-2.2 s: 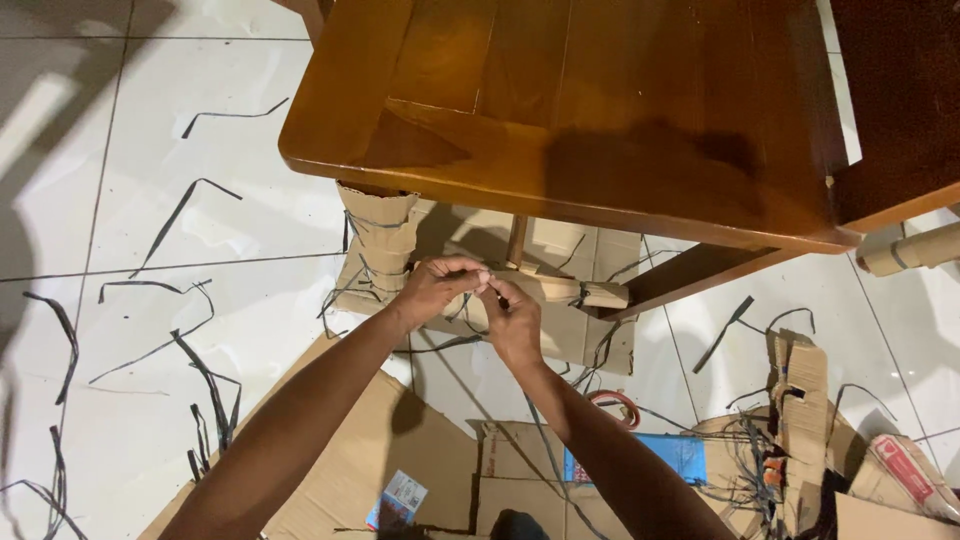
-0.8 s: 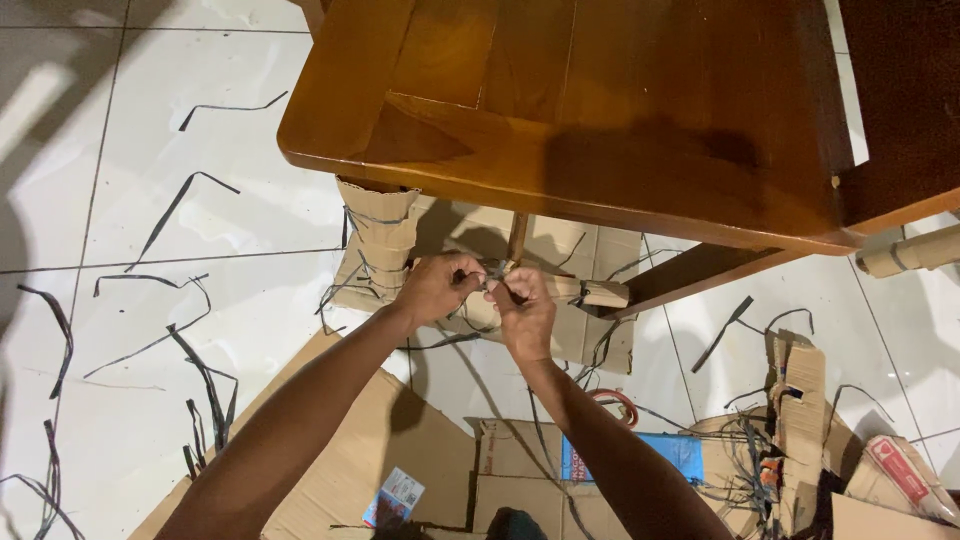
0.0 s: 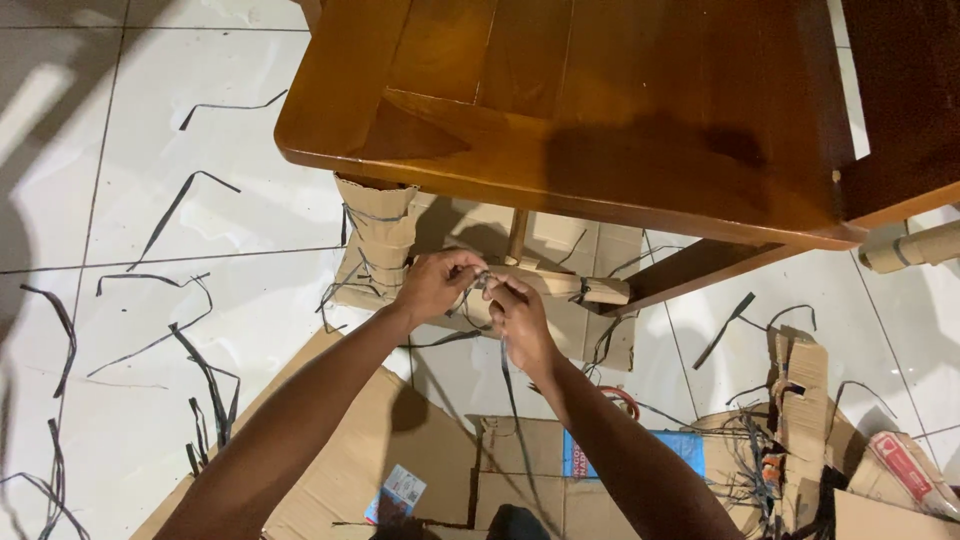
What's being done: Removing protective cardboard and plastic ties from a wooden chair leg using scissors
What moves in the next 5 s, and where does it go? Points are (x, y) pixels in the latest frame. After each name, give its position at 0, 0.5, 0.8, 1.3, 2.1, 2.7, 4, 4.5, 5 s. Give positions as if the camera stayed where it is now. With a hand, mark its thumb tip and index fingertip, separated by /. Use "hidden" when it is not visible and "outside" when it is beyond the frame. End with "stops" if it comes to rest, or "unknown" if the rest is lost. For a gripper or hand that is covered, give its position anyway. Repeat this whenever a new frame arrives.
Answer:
left hand: (476, 265)/(483, 264) (487, 262)/(486, 265) (474, 245)/(474, 256) (483, 238)/(487, 246) (483, 240)/(486, 247) (480, 265)/(479, 264) (476, 271)/(472, 261) stops
right hand: (490, 284)/(486, 284) (490, 276)/(486, 280) (482, 302)/(478, 300) (481, 328)/(474, 318) (483, 340)/(477, 334) (487, 293)/(478, 289) (477, 272)/(479, 269) (489, 272)/(486, 273) (486, 269)/(482, 265)

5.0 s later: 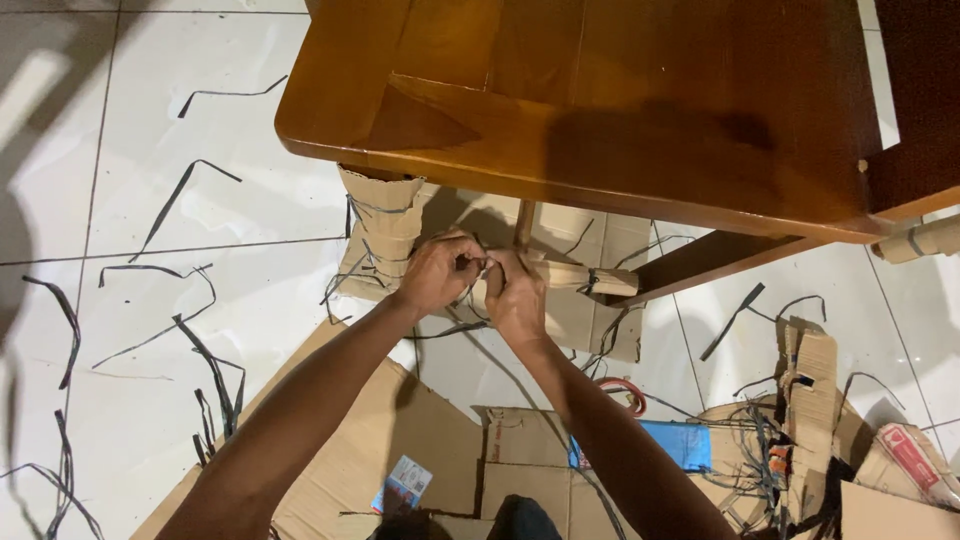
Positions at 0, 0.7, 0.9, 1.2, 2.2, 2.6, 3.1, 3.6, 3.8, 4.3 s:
long black plastic tie: (486, 266) (487, 267) (487, 269) (488, 267) (484, 269) (486, 268) (487, 269) (486, 281) (488, 285) (490, 288)
right hand: (495, 260)/(491, 256) (493, 271)/(493, 262) (493, 268)/(493, 262) (497, 268)/(493, 261) (488, 272)/(490, 265) (488, 272)/(490, 265) (490, 273)/(492, 266) (495, 302)/(487, 302) (494, 307)/(487, 305) (495, 316)/(484, 304)

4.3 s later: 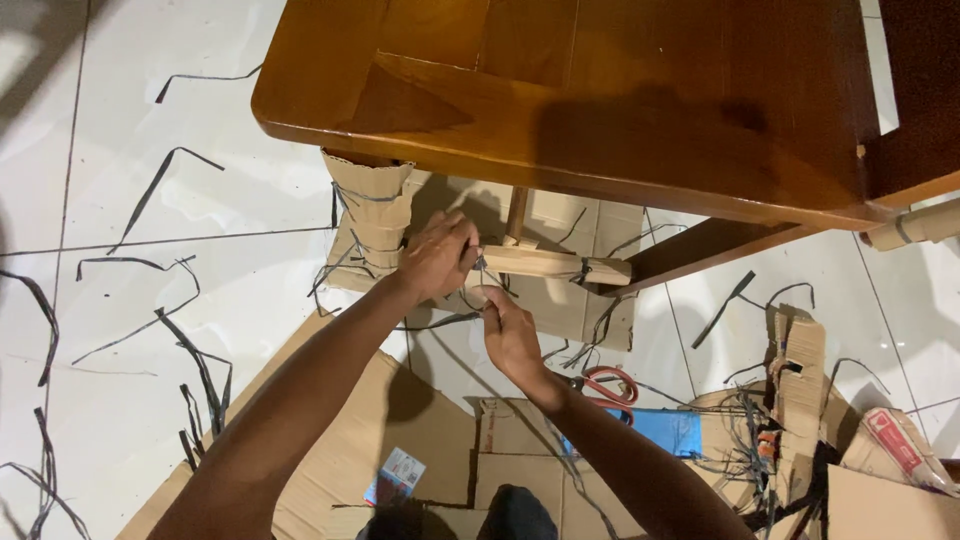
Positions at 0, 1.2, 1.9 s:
long black plastic tie: (482, 278) (466, 316) (452, 343)
left hand: (475, 248)/(469, 248) (467, 284)/(470, 282) (464, 286)/(469, 287)
right hand: (487, 306)/(475, 294) (482, 352)/(474, 341) (600, 414)/(596, 392)

